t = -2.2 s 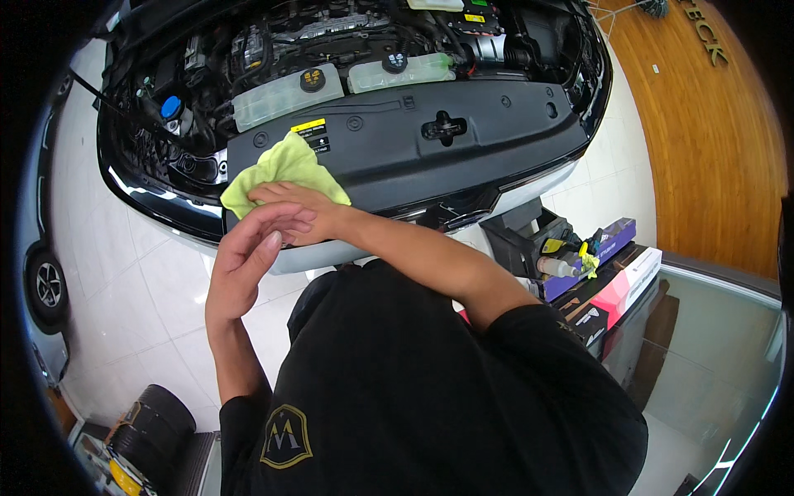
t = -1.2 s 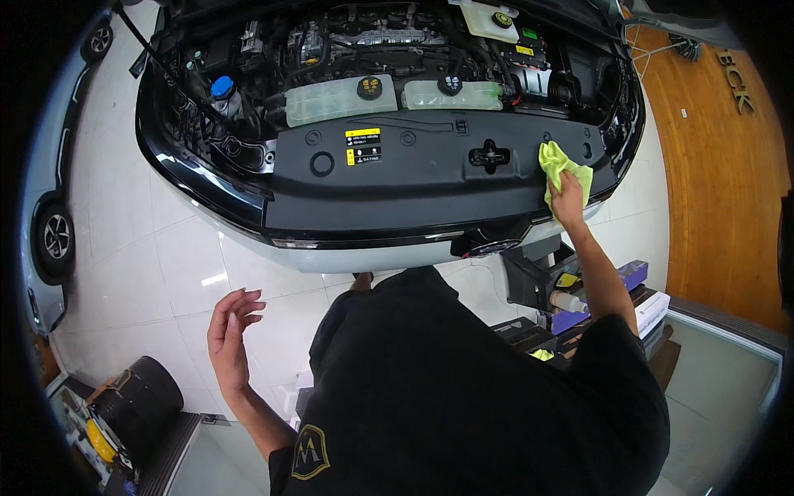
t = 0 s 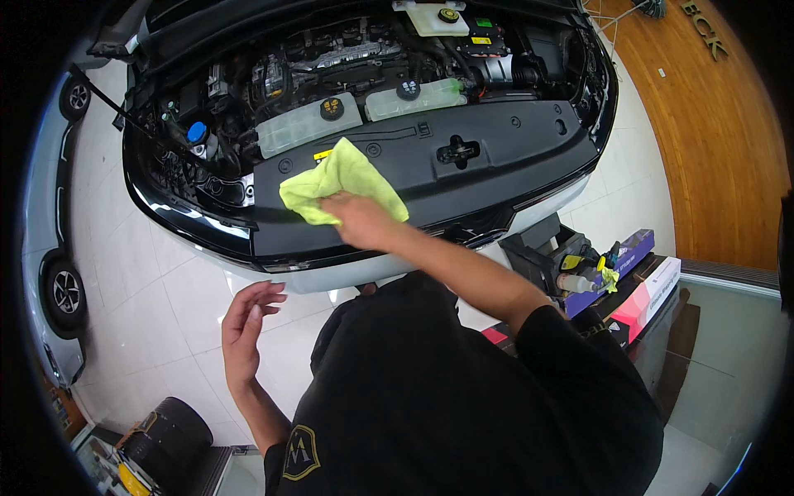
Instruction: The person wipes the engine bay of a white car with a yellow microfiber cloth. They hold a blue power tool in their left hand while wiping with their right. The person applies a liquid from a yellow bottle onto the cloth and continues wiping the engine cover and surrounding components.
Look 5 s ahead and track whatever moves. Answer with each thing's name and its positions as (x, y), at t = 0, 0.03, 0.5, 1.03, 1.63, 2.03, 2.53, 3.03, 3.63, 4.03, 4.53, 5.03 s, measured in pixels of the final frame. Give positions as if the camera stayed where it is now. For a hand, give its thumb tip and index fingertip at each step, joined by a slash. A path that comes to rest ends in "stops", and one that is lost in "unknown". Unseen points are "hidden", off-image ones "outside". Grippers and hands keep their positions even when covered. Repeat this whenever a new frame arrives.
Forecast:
yellow microfiber cloth: (341, 186) (346, 183) (328, 203) (348, 208) (275, 217) (363, 190) (395, 129) (331, 156) (304, 158) (311, 154) (289, 180) (295, 172)
left hand: (256, 308)/(266, 285) (260, 307)/(270, 282) (236, 342)/(239, 316) (229, 362)/(229, 340) (243, 355)/(244, 331) (243, 392)/(244, 373) (243, 412)/(238, 391) (226, 380)/(225, 356) (242, 371)/(239, 349) (244, 350)/(244, 325) (259, 382)/(256, 353) (207, 339)/(211, 310)
right hand: (351, 222)/(335, 201) (352, 220)/(336, 202) (337, 252)/(316, 242) (382, 242)/(351, 243) (303, 259)/(271, 255) (387, 226)/(358, 219) (389, 154)/(379, 127) (338, 188)/(319, 164) (301, 184)/(292, 170) (287, 177)/(287, 163) (267, 150)/(275, 151) (272, 177)/(273, 160)

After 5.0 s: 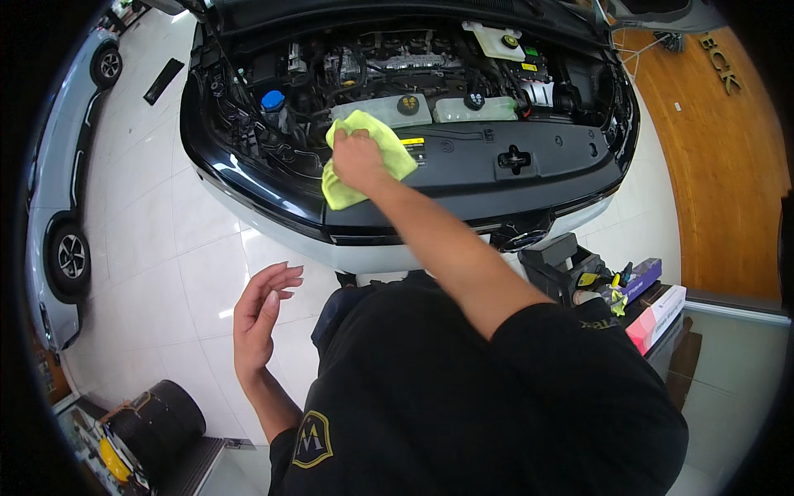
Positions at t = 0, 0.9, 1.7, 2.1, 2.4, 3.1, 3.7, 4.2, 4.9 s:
yellow microfiber cloth: (365, 156) (395, 170) (476, 133) (430, 184) (596, 173) (574, 151) (559, 127) (596, 133) (548, 184)
left hand: (276, 292)/(285, 264) (238, 225)/(257, 205) (249, 231)/(268, 214) (334, 225)/(347, 206) (404, 239)/(410, 226) (455, 238)/(455, 224) (484, 232)/(468, 219) (565, 217)/(553, 204) (569, 208)/(564, 197)
right hand: (342, 158)/(345, 142) (382, 191)/(382, 178) (463, 145)/(473, 127) (443, 224)/(425, 202) (585, 195)/(585, 179) (554, 151)/(561, 145) (543, 138)/(549, 123) (591, 146)/(590, 138) (563, 206)/(559, 188)

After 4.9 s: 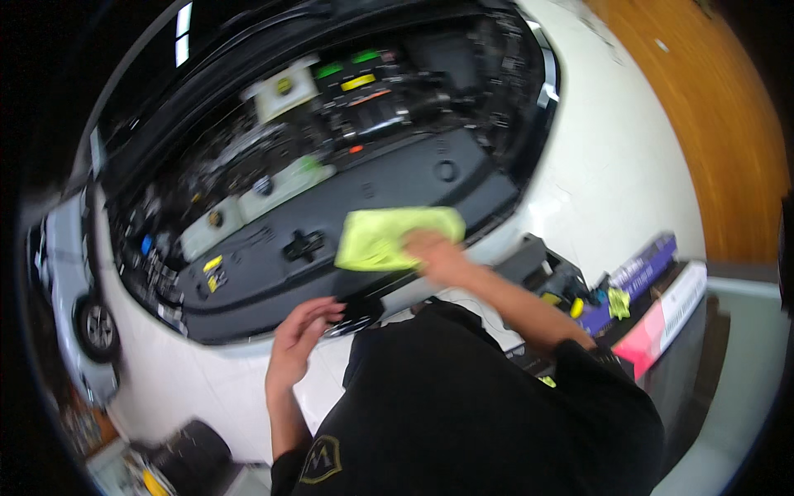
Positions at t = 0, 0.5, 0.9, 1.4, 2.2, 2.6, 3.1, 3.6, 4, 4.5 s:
yellow microfiber cloth: (395, 238) (404, 217) (238, 285) (437, 206) (254, 289) (277, 274) (208, 288) (186, 272) stops
left hand: (319, 321)/(326, 299) (274, 370)/(277, 353) (232, 384)/(237, 367) (210, 383)/(214, 365) (186, 376)/(190, 366) (163, 374)/(167, 365) (160, 352)/(164, 342) (161, 365)/(166, 354) (142, 348)/(146, 337) (134, 331)/(140, 321)
right hand: (426, 260)/(411, 240) (417, 258)/(403, 242) (247, 322)/(234, 314) (449, 245)/(432, 226) (283, 322)/(267, 316) (298, 308)/(280, 290) (222, 318)/(212, 303) (188, 298)/(186, 286) (197, 299)/(193, 286) (193, 293)/(190, 278)

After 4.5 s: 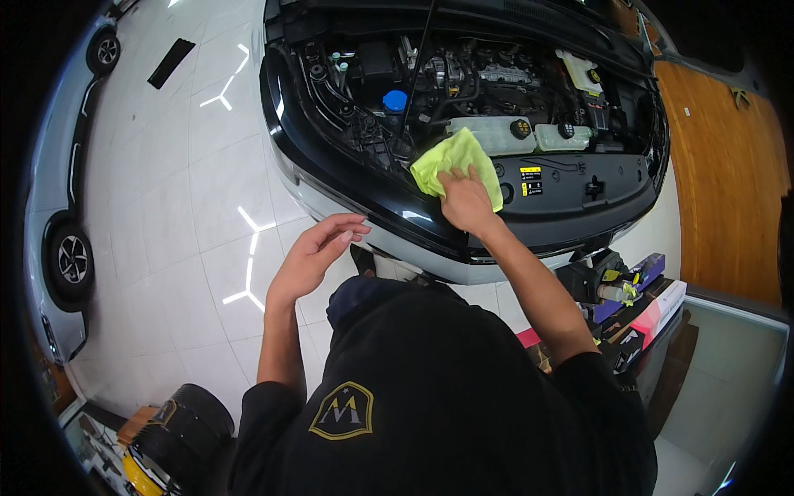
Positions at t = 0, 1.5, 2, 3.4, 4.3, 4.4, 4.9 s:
yellow microfiber cloth: (458, 167) (472, 172) (519, 90) (437, 160) (431, 167) (431, 166) (407, 164)
right hand: (446, 196)/(443, 177) (474, 201)/(464, 191) (542, 104)/(536, 93) (555, 243)/(548, 233) (560, 245)/(551, 237) (555, 241)/(547, 233) (555, 273)/(548, 262)

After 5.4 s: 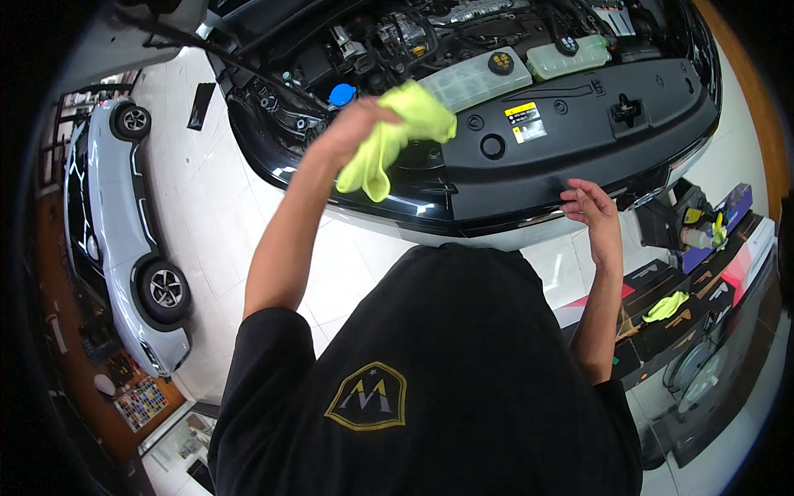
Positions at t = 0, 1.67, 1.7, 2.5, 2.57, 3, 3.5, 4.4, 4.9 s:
yellow microfiber cloth: (395, 134) (446, 138) (453, 144) (600, 239) (591, 231) (508, 206) (256, 113) (300, 69) (253, 67)
left hand: (398, 119)/(405, 115) (350, 367)/(347, 381) (350, 416)/(338, 438) outside outside (355, 278)/(358, 276) (289, 245)/(295, 239) (265, 155)/(274, 153) (270, 172)/(278, 170)
right hand: (579, 190)/(569, 182) (477, 140)/(480, 115) (481, 144)/(483, 118) (619, 241)/(621, 220) (611, 234)/(612, 210) (533, 204)/(545, 177) (261, 109)/(273, 86) (301, 61)/(309, 48) (240, 72)/(244, 57)

